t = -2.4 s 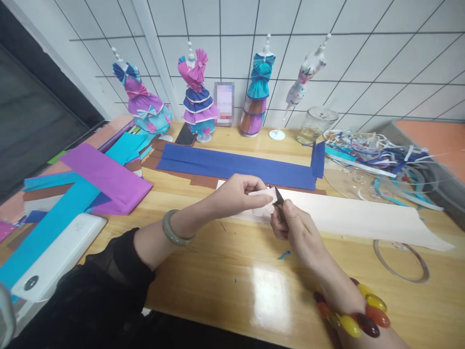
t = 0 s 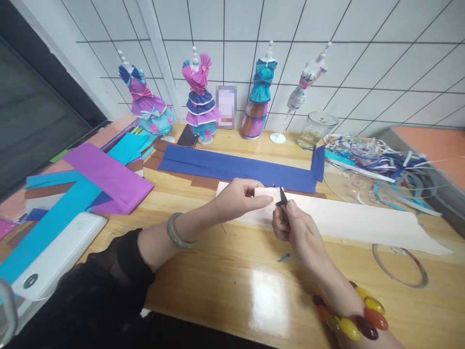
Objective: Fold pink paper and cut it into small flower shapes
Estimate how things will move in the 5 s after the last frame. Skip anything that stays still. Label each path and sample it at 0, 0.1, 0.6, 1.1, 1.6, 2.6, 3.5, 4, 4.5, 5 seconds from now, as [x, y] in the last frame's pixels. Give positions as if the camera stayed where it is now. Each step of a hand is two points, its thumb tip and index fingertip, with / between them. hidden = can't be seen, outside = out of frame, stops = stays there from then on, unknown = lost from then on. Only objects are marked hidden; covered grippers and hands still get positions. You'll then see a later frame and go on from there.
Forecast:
left hand: [275, 199]/[261, 205] [275, 198]/[262, 205] [275, 198]/[262, 204] [274, 197]/[259, 203] [276, 199]/[266, 203] [277, 201]/[274, 202] [278, 201]/[270, 203] [278, 200]/[269, 203] [275, 197]/[258, 203] [276, 200]/[261, 204]

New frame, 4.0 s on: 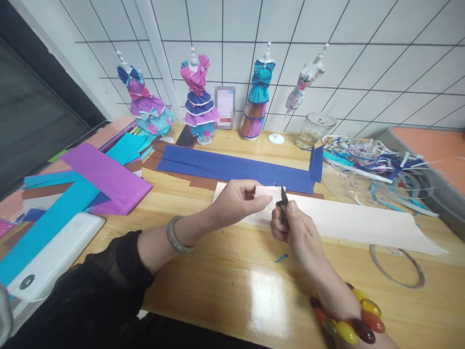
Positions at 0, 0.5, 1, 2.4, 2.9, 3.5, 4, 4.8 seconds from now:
left hand: [275, 201]/[267, 204] [273, 197]/[256, 203] [273, 200]/[258, 205] [272, 198]/[253, 204] [272, 198]/[256, 203] [273, 197]/[260, 202] [269, 197]/[253, 203] [268, 197]/[259, 204]

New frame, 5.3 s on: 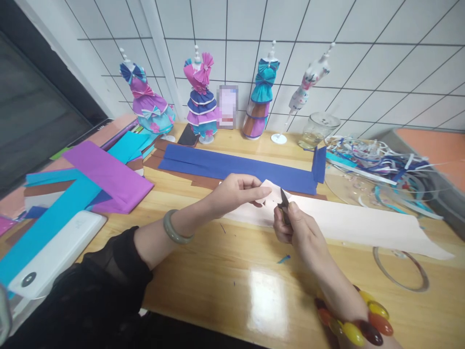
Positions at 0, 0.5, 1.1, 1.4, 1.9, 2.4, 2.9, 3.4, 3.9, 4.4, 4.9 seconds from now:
left hand: [274, 192]/[266, 200] [276, 200]/[272, 202] [276, 200]/[273, 200] [276, 201]/[270, 202] [276, 202]/[270, 202] [276, 203]/[270, 204] [276, 203]/[269, 204] [272, 200]/[267, 205] [272, 197]/[261, 203] [270, 200]/[262, 204] [268, 201]/[264, 204]
right hand: [288, 202]/[280, 225] [287, 201]/[278, 224] [287, 202]/[281, 226] [287, 202]/[280, 226] [286, 203]/[276, 224] [288, 202]/[278, 226] [287, 203]/[279, 226] [285, 203]/[280, 226] [283, 203]/[277, 225] [281, 205]/[276, 227] [279, 207]/[275, 228]

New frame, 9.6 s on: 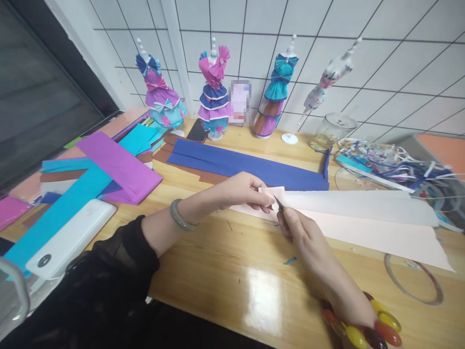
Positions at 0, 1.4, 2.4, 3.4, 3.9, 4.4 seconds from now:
small folded pale pink paper: [274, 197] [273, 197] [274, 196] [273, 202] [273, 203] [273, 207]

